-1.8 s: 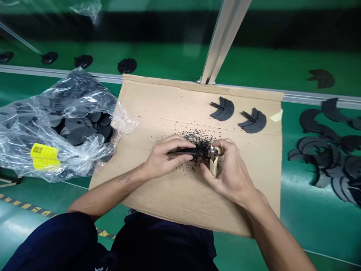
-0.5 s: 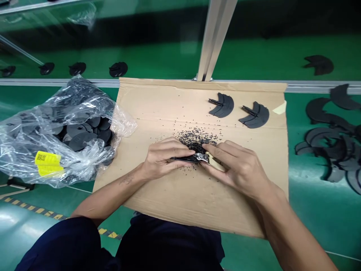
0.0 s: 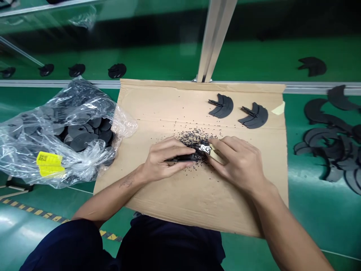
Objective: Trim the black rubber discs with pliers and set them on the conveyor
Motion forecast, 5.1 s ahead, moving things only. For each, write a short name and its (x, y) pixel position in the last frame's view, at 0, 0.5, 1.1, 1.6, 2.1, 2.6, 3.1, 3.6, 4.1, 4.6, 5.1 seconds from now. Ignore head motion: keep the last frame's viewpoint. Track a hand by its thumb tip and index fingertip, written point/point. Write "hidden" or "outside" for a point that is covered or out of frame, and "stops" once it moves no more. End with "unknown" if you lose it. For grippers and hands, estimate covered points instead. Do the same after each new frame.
cream-handled cutting pliers: (210, 152) (210, 149) (204, 169) (213, 154) (215, 159) (212, 159) (212, 158) (217, 153) (220, 146) (217, 149) (207, 156)
assembled black rubber disc: (189, 154) (191, 150) (194, 156) (196, 155) (197, 161) (198, 165) (198, 164) (198, 158) (193, 145) (169, 63) (168, 69)
left hand: (195, 162)/(199, 150) (194, 156)/(196, 146) (183, 149)/(196, 147) (179, 149)/(195, 144) (179, 150)/(198, 149) (183, 152)/(199, 154) (184, 154)/(199, 154) (187, 156)/(198, 148) (188, 150)/(192, 142) (162, 65)/(164, 65) (175, 66)/(171, 60)
right hand: (210, 150)/(207, 141) (208, 148)/(207, 138) (201, 160)/(199, 158) (212, 150)/(207, 145) (212, 151)/(207, 145) (212, 150)/(208, 144) (215, 150)/(206, 144) (217, 148)/(210, 144) (216, 145)/(213, 136) (217, 147)/(213, 140) (210, 157)/(209, 151)

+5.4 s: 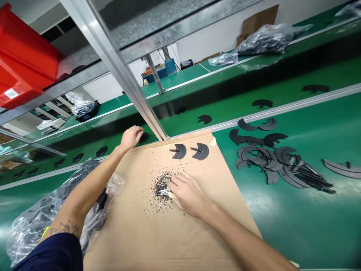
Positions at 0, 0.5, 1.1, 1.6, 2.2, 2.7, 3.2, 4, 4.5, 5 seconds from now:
cream-handled cutting pliers: (169, 193) (166, 200) (169, 190) (166, 182) (173, 175) (174, 176) (176, 175) (167, 182) stops
black crescent piece with stem: hidden hidden hidden (153, 185) (160, 176) (161, 178) (162, 178) (158, 184) (159, 190) (159, 190)
flat black rubber disc: hidden hidden hidden hidden hidden (91, 183) (129, 182) (149, 187) (152, 192) (151, 193)
left hand: (144, 132)/(144, 132) (184, 125)/(179, 128) (187, 110)/(190, 108) (143, 190)/(148, 185) (102, 184)/(103, 177) (87, 185)/(94, 181) (123, 180)/(133, 172) (151, 188)/(151, 170) (154, 194)/(154, 174) (153, 193)/(153, 174)
right hand: (172, 194)/(170, 190) (173, 195)/(170, 195) (170, 188)/(171, 187) (151, 186)/(167, 186) (160, 178)/(171, 179) (162, 177)/(172, 179) (162, 177)/(171, 176) (153, 185)/(166, 186) (154, 186)/(162, 185) (155, 187)/(162, 184)

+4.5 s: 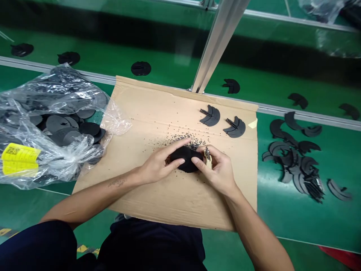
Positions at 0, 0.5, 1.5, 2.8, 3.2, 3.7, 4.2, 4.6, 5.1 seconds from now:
cream-handled cutting pliers: (208, 159) (209, 158) (204, 171) (210, 159) (205, 153) (196, 159) (200, 157) (202, 153) (198, 173)
black crescent piece with stem: (193, 160) (193, 159) (188, 161) (187, 152) (186, 152) (184, 157) (185, 155) (185, 149) (186, 159)
flat black rubber disc: (182, 158) (182, 158) (177, 159) (176, 152) (176, 152) (175, 157) (173, 157) (173, 149) (180, 159)
left hand: (184, 160)/(192, 139) (183, 159)/(193, 139) (187, 167)/(192, 152) (181, 157)/(190, 145) (183, 157)/(185, 149) (184, 162)/(188, 152) (184, 161)/(186, 153) (181, 151)/(182, 144) (173, 153)/(188, 152)
right hand: (191, 155)/(195, 154) (191, 155)/(195, 153) (192, 163)/(190, 162) (193, 162)/(202, 149) (200, 157)/(197, 138) (193, 164)/(192, 149) (195, 160)/(195, 149) (193, 156)/(196, 146) (193, 167)/(191, 159)

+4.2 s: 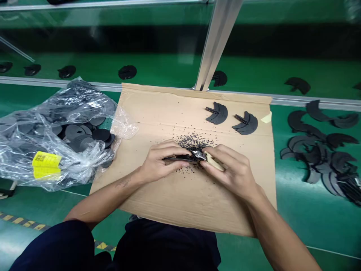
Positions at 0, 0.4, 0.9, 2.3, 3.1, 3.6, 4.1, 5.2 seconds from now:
cream-handled cutting pliers: (208, 158) (209, 154) (205, 175) (211, 161) (207, 155) (215, 151) (216, 161) (238, 148)
black crescent piece with stem: (191, 157) (191, 151) (192, 160) (195, 162) (164, 73) (148, 74) stops
flat black rubber disc: (179, 158) (178, 151) (186, 160) (185, 161) (163, 75) (142, 74) stops
black crescent piece with stem: (220, 78) (220, 78) (220, 78) (220, 78) (220, 78) (210, 114) (198, 158) (215, 146)
left hand: (190, 163)/(192, 154) (187, 152)/(187, 145) (179, 154)/(194, 153) (185, 160)/(193, 155) (170, 70)/(167, 65) (203, 63)/(198, 59) (192, 152)/(193, 152) (189, 144)/(178, 140)
right hand: (202, 161)/(201, 149) (200, 157)/(202, 146) (200, 169)/(197, 160) (209, 158)/(203, 153) (211, 155)/(209, 151) (223, 152)/(217, 146) (208, 158)/(204, 152) (218, 146)/(227, 149)

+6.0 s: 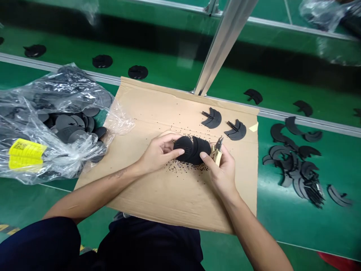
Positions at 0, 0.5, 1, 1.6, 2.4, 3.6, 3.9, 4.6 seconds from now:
cream-handled cutting pliers: (217, 153) (213, 154) (208, 157) (207, 159) (207, 166) (204, 169) (207, 164) (200, 163)
black crescent piece with stem: (201, 151) (198, 153) (196, 158) (194, 160) (190, 157) (189, 161) (189, 157) (188, 160)
flat black rubber disc: (183, 149) (183, 150) (185, 157) (183, 159) (178, 156) (178, 160) (178, 155) (179, 160)
left hand: (185, 151)/(184, 140) (184, 151)/(187, 140) (184, 157)/(187, 154) (184, 158)/(196, 145) (187, 160)/(192, 151) (187, 162)/(190, 157) (187, 160)/(192, 150) (187, 163)/(193, 157)
right hand: (200, 150)/(207, 149) (194, 153)/(203, 153) (193, 154)/(199, 151) (190, 157)/(196, 154) (191, 162)/(195, 155) (193, 163)/(191, 162) (193, 160)/(195, 157) (195, 159)/(192, 154)

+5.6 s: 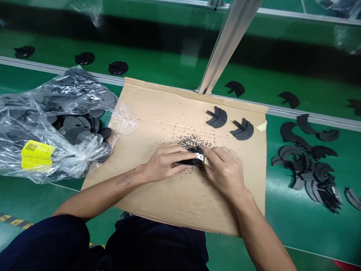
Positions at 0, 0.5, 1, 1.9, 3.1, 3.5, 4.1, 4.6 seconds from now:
cream-handled cutting pliers: (204, 159) (206, 167) (207, 162) (212, 163) (196, 163) (197, 162) (203, 167) (215, 160)
black crescent piece with stem: (193, 159) (195, 157) (194, 161) (198, 167) (155, 70) stops
flat black rubber disc: (184, 161) (186, 158) (184, 159) (187, 165) (150, 70) stops
black crescent piece with stem: (235, 88) (235, 88) (235, 88) (235, 88) (233, 89) (219, 111) (185, 162) (199, 152)
left hand: (192, 164)/(198, 156) (186, 157)/(191, 154) (182, 156)/(197, 153) (187, 163)/(200, 159) (228, 86)/(216, 85) (202, 70)/(195, 69) (159, 147)/(161, 148) (114, 125)/(107, 121)
right hand: (206, 155)/(200, 148) (204, 160)/(199, 160) (210, 156)/(202, 152) (208, 157)/(203, 154) (203, 164)/(200, 161) (204, 163)/(201, 160) (197, 162)/(193, 159) (205, 154)/(207, 153)

